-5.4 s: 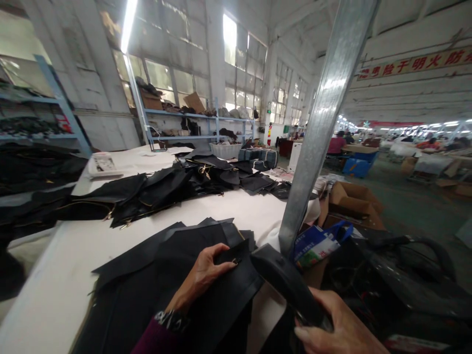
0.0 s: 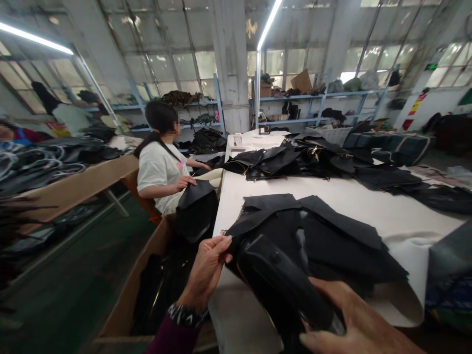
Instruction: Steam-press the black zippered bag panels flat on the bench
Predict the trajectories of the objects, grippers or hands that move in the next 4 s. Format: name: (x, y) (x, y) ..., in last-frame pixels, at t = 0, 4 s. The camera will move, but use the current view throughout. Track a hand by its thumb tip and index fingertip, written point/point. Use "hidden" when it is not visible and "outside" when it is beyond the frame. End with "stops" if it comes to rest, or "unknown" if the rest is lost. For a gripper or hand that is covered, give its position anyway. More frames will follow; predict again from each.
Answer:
black handheld steamer: (286, 282) (387, 259)
black zippered bag panel: (277, 231) (299, 247)
left hand: (237, 238)/(235, 250) (266, 227)/(266, 224)
right hand: (309, 329)/(299, 310) (386, 286)/(397, 305)

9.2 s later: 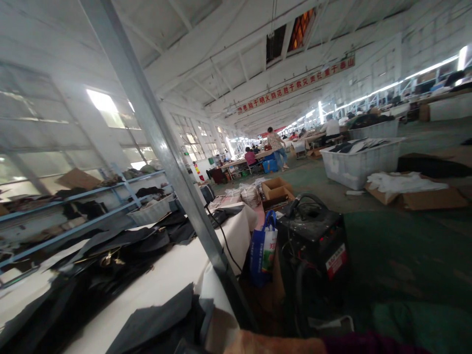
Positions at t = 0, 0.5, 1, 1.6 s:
black handheld steamer: hidden hidden (225, 349) outside

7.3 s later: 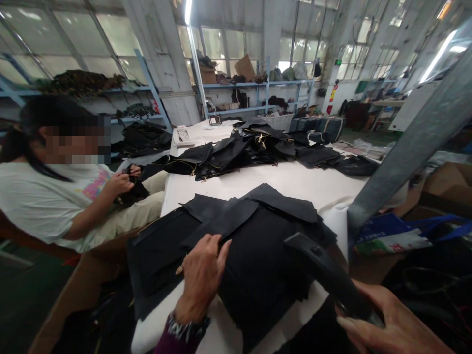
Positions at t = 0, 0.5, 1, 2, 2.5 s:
black zippered bag panel: (258, 267) (249, 255) (244, 325) outside outside
left hand: (225, 242)/(223, 242) (231, 210)/(234, 211) (203, 291)/(205, 270) outside outside

